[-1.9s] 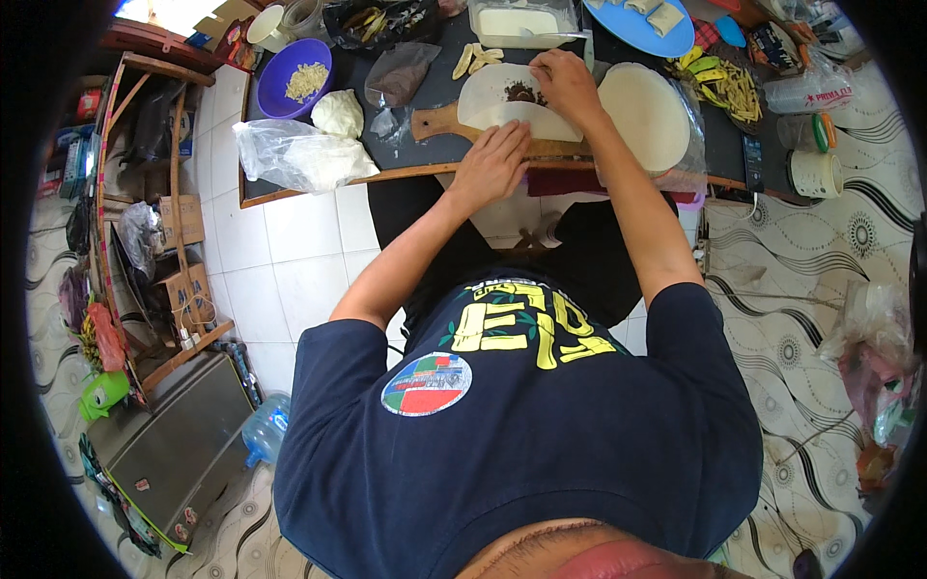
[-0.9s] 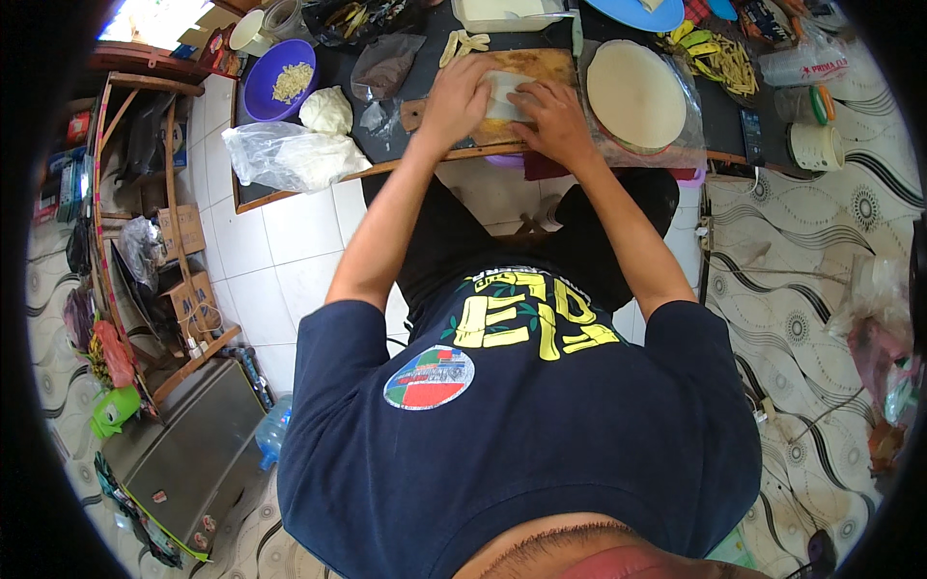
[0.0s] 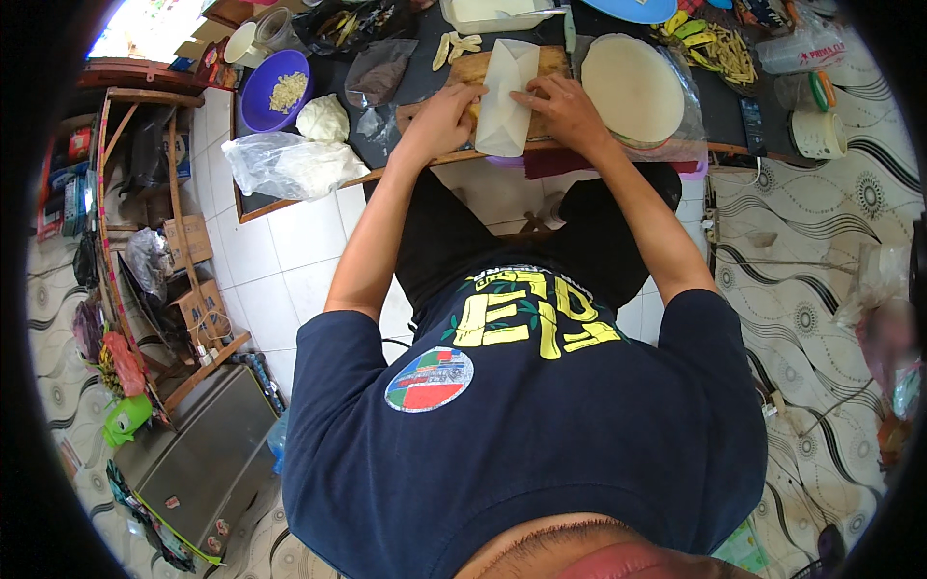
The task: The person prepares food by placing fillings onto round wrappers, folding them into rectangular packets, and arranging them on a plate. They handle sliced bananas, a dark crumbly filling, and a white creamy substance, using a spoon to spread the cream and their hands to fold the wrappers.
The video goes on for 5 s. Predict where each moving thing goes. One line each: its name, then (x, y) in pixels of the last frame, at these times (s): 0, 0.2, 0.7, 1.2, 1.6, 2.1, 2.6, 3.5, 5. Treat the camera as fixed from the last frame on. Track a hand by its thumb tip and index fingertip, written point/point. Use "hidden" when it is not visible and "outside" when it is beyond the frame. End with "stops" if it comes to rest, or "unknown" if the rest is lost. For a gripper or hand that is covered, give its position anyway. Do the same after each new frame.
left hand: (471, 119)/(483, 92) (470, 153)/(488, 117) (482, 156)/(486, 147) (485, 137)/(483, 128) (496, 147)/(494, 139) (496, 163)/(500, 132) (479, 151)/(499, 115) (502, 136)/(501, 129) (501, 162)/(510, 106)
right hand: (541, 109)/(512, 96) (547, 111)/(514, 94) (547, 111)/(514, 92) (546, 111)/(514, 92) (539, 129)/(515, 95) (536, 137)/(516, 96) (542, 139)/(511, 101) (534, 140)/(512, 97) (527, 151)/(513, 107)

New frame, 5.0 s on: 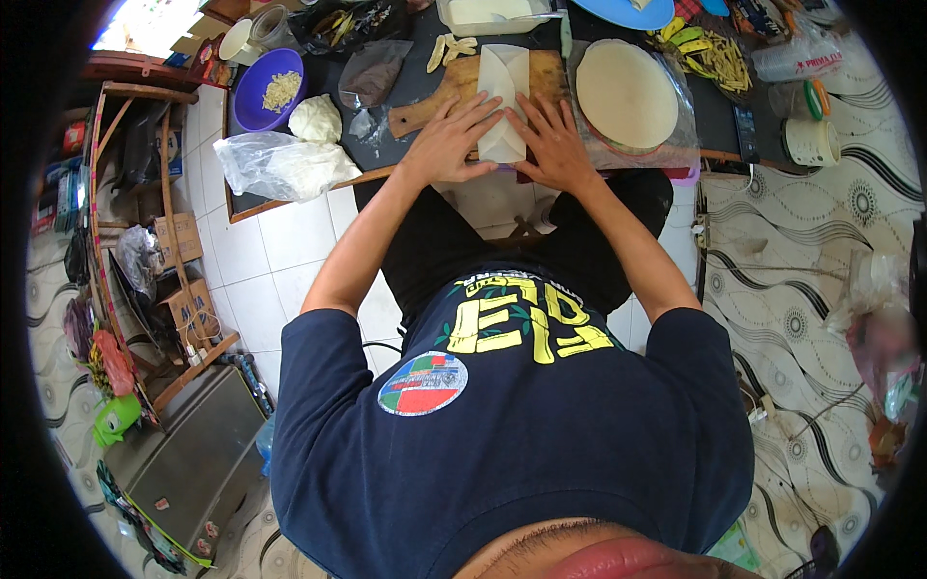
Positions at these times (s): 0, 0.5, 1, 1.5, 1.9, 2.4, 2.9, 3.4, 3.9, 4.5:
thin white wrapper with filling: (503, 104) (502, 104) (502, 97) (502, 87) stops
left hand: (493, 166)/(504, 111) (477, 157)/(498, 117) (474, 131)/(489, 119) (484, 120)/(491, 102) (494, 109)/(489, 94) (494, 107)/(488, 92) (491, 102)/(488, 82) (491, 102)/(481, 67) (482, 101)/(479, 90) (480, 113)/(478, 92)
right hand: (520, 156)/(506, 111) (533, 141)/(505, 117) (526, 139)/(508, 116) (512, 117)/(511, 105) (516, 106)/(524, 95) (520, 96)/(534, 95) (520, 97)/(534, 91) (499, 112)/(496, 98) stops

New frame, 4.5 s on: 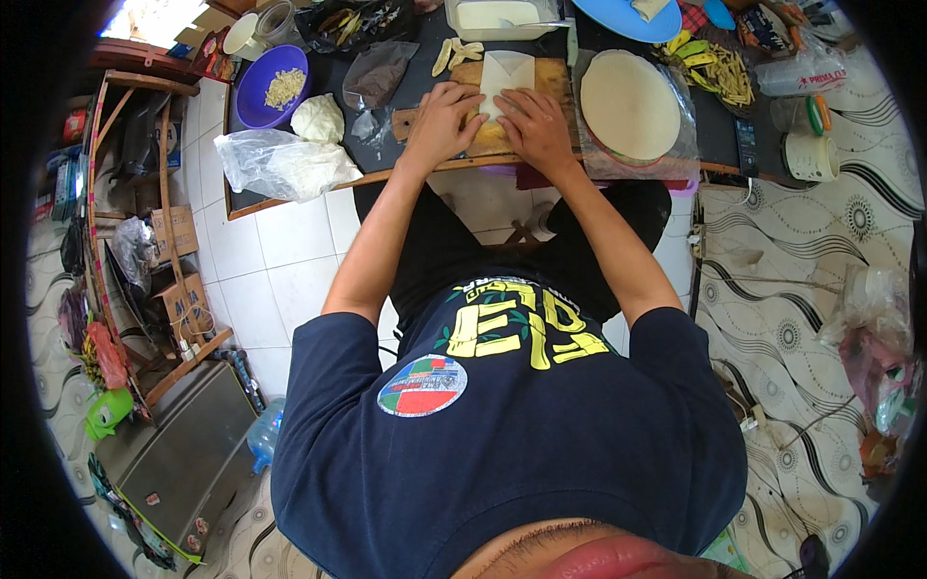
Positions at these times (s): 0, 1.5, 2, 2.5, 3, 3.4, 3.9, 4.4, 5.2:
left hand: (484, 118)/(482, 97) (497, 127)/(500, 98) (498, 124)/(501, 99) (497, 142)/(498, 115) (499, 139)/(500, 113) (498, 135)/(499, 113) (493, 135)/(493, 113) (498, 129)/(489, 112) (501, 116)/(484, 106)
right hand: (503, 121)/(500, 101) (512, 136)/(515, 98) (513, 126)/(514, 97) (510, 147)/(512, 112) (511, 143)/(510, 113) (523, 134)/(514, 113) (526, 135)/(518, 116) (521, 128)/(525, 114) (520, 114)/(537, 108)

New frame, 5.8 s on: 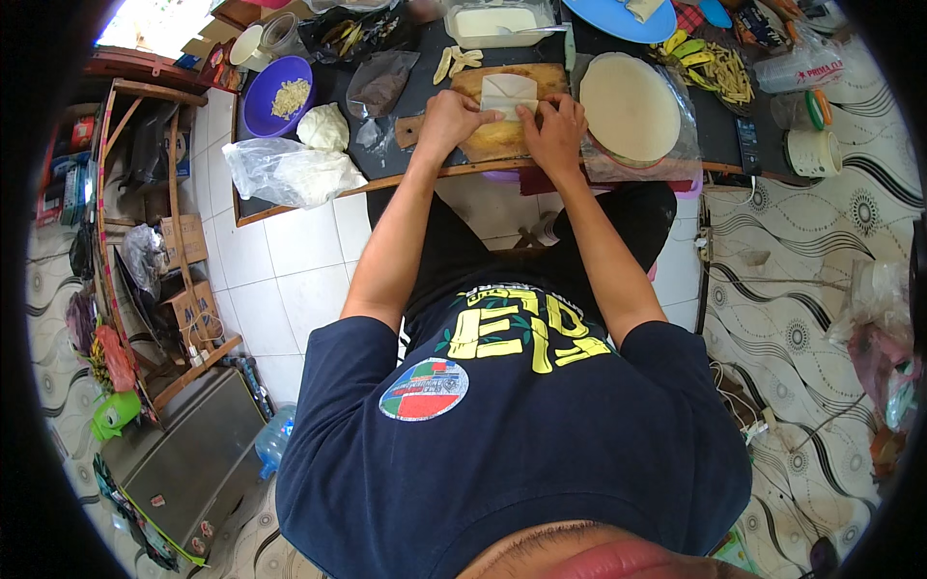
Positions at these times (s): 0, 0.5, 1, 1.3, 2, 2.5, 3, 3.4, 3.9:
metal spoon: (532, 30) (532, 30) (532, 30) (532, 30) (532, 30) (532, 30) (532, 30) (525, 26) (506, 22)
left hand: (500, 118)/(473, 119) (501, 116)/(472, 121) (500, 113)/(468, 114) (499, 111)/(482, 94) (514, 133)/(513, 95) (503, 132)/(511, 108) (506, 135)/(512, 112) (504, 137)/(512, 115) (507, 144)/(511, 118)
right hand: (518, 111)/(537, 110) (523, 111)/(540, 117) (524, 108)/(544, 105) (524, 107)/(545, 101) (523, 110)/(538, 93) (522, 133)/(520, 111) (557, 46)/(578, 38) (537, 19)/(545, 19) (518, 21)/(515, 18)

